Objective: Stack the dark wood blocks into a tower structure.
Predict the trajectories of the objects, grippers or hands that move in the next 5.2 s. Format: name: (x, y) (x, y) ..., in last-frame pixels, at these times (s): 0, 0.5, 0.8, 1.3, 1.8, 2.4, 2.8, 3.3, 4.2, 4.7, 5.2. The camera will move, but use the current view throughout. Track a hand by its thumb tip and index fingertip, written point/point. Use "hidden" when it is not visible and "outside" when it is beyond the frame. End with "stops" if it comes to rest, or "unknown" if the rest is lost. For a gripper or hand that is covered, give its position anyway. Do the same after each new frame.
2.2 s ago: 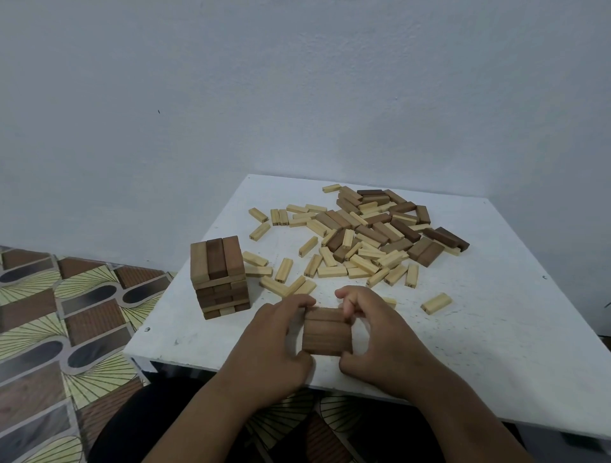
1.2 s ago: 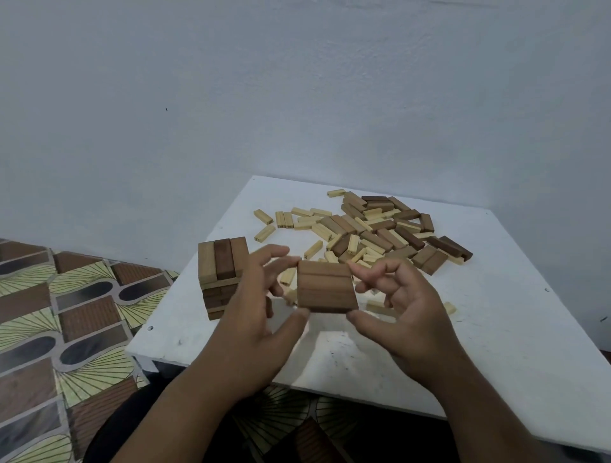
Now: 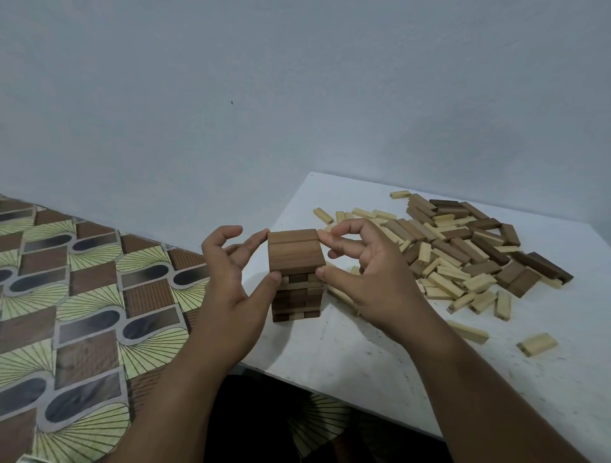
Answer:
row of three brown wood blocks: hidden hidden hidden hidden (428, 207) (426, 209) (428, 210) (431, 210) (447, 313) (420, 353) (415, 349)
pair of dark brown wood blocks: (448, 206) (448, 206) (448, 206) (448, 206) (448, 206) (449, 206) (454, 205) (481, 195) (502, 292) (515, 308) (515, 308)
tan wood block: hidden hidden hidden hidden (453, 211) (446, 215) (450, 214) (477, 207) (487, 305) (486, 326) (486, 326)
left hand: (273, 273)/(247, 233) (282, 280)/(246, 235) (301, 260)/(274, 203) (449, 218)/(472, 178) (416, 212)/(436, 189) (415, 221)/(438, 207) (412, 224)/(438, 208) (416, 214)/(432, 204) (448, 332)/(446, 309) (441, 383)/(403, 298) (430, 349)/(409, 329)
right hand: (319, 271)/(332, 236) (316, 272)/(332, 235) (350, 265)/(364, 230) (478, 231)/(486, 213) (458, 218)/(450, 191) (453, 221)/(438, 202) (454, 220)/(439, 202) (475, 212)/(469, 196) (497, 305)/(513, 270) (437, 357)/(421, 334) (435, 345)/(435, 331)

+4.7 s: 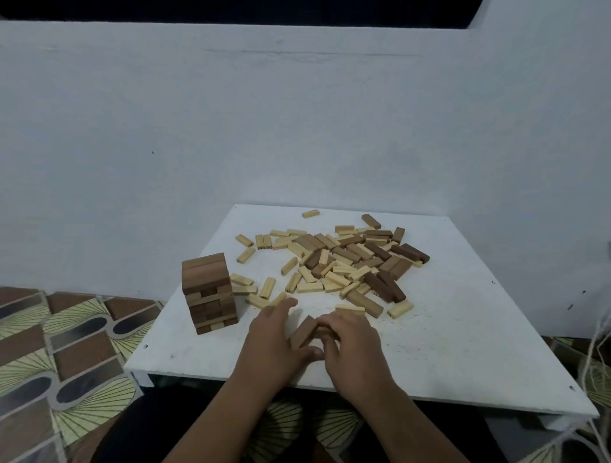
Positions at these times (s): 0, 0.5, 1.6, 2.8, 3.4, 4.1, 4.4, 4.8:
row of three brown wood blocks: (310, 331) (306, 329) (294, 335) (294, 340) (293, 338) (287, 328) (251, 289) (193, 255)
left hand: (325, 349)/(298, 293) (312, 325)/(302, 315) (287, 356)/(291, 328) (288, 366)/(289, 323) (294, 369)/(283, 309) (288, 356)/(273, 298) (253, 316)/(232, 260) (193, 277)/(167, 226)
right hand: (324, 332)/(313, 317) (324, 324)/(323, 313) (300, 340)/(297, 334) (295, 363)/(284, 310) (302, 362)/(292, 305) (297, 347)/(285, 311) (261, 309)/(250, 269) (205, 270)/(191, 234)

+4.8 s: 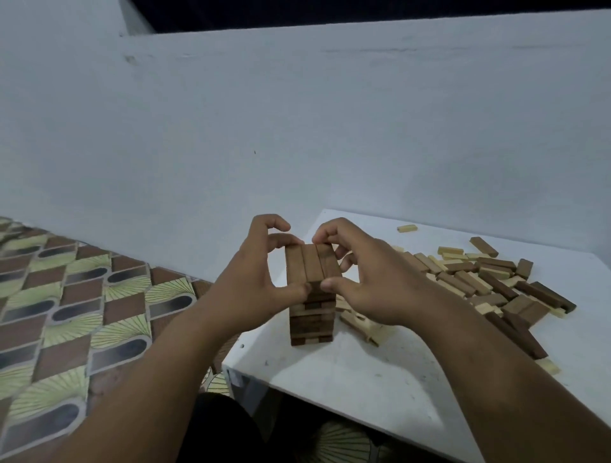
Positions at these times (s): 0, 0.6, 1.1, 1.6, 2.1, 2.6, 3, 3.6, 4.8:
pair of dark brown wood blocks: (516, 334) (516, 334) (516, 334) (516, 334) (516, 334) (516, 334) (517, 333) (534, 315) (428, 360)
tan wood block: (487, 351) (487, 351) (487, 351) (487, 351) (487, 351) (487, 351) (497, 360) (479, 315) (385, 363)
left hand: (305, 289)/(289, 231) (305, 294)/(289, 244) (305, 293)/(288, 241) (308, 294)/(290, 237) (342, 280)/(344, 231) (498, 345)/(509, 314) (506, 349)/(505, 350) (478, 321)/(488, 313) (393, 355)/(390, 339)
right hand: (322, 284)/(315, 244) (318, 291)/(310, 250) (316, 292)/(309, 249) (319, 291)/(311, 248) (368, 287)/(369, 251) (535, 345)/(544, 325) (508, 348)/(520, 323) (532, 326)/(542, 315) (441, 352)/(437, 341)

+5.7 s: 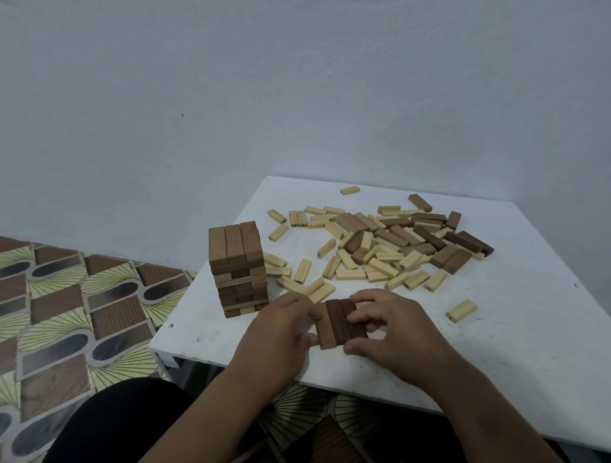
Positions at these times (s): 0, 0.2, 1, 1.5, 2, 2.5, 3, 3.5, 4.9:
pair of dark brown wood blocks: (347, 320) (346, 320) (343, 323) (339, 320) (338, 321) (336, 323) (336, 323) (337, 262) (233, 227)
tan wood block: (325, 327) (326, 327) (324, 336) (323, 338) (327, 341) (335, 345) (336, 345) (338, 288) (233, 244)
left hand: (317, 337)/(325, 318) (318, 340)/(326, 322) (325, 350)/(324, 327) (324, 348)/(326, 315) (322, 349)/(327, 326) (321, 356)/(326, 329) (321, 353)/(328, 322) (313, 297)/(308, 249) (219, 255)/(175, 214)
right hand: (344, 348)/(342, 312) (334, 344)/(326, 295) (326, 358)/(319, 322) (343, 345)/(334, 320) (343, 358)/(345, 327) (355, 359)/(349, 322) (353, 360)/(351, 314) (358, 306)/(376, 266) (250, 254)/(250, 204)

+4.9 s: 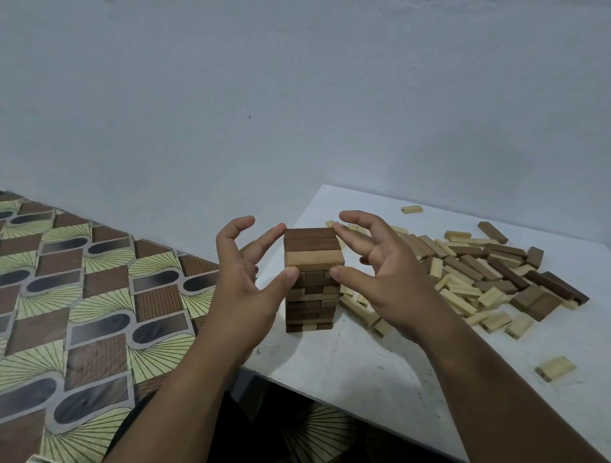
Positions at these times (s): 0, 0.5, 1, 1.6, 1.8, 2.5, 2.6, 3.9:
brown wood block: hidden hidden hidden hidden hidden (431, 260) (432, 259) (399, 251)

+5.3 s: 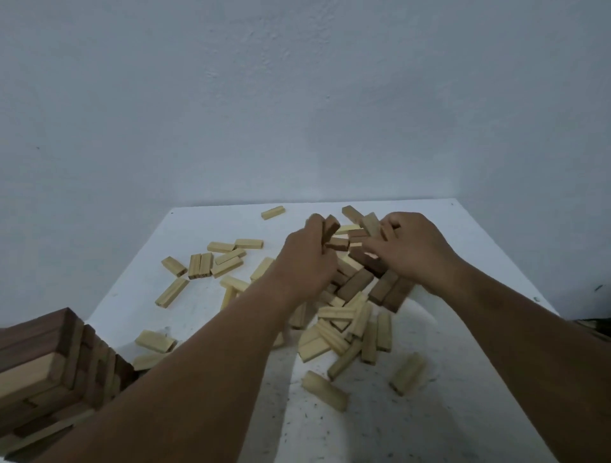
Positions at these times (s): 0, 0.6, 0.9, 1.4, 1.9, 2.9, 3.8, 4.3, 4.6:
brown wood block: (329, 228) (326, 252) (332, 248) (296, 284) (254, 403) (198, 404) (187, 414) (187, 416) (194, 429)
grey-brown wood block: hidden hidden hidden (315, 288) (271, 401) hidden outside (229, 437) (237, 440)
reddish brown wood block: hidden hidden hidden hidden hidden (241, 428) (246, 448) (252, 435) (261, 439)
handful of brown wood blocks: (376, 227) (352, 207) (369, 202) (379, 283) (343, 328) (349, 382) stops
left hand: (326, 251)/(326, 243) (321, 271)/(324, 267) (326, 272)/(334, 264) (317, 295)/(288, 310) (266, 401)/(234, 433) (207, 427)/(205, 373) (195, 429)/(196, 389) (191, 432)/(200, 404) (203, 441)/(206, 410)
right hand: (363, 240)/(391, 247) (349, 211)/(362, 210) (362, 204)/(378, 210) (365, 276)/(378, 284) (322, 346)/(343, 304) (226, 439)/(237, 417) outside/(226, 417) outside/(224, 405) outside/(235, 416)

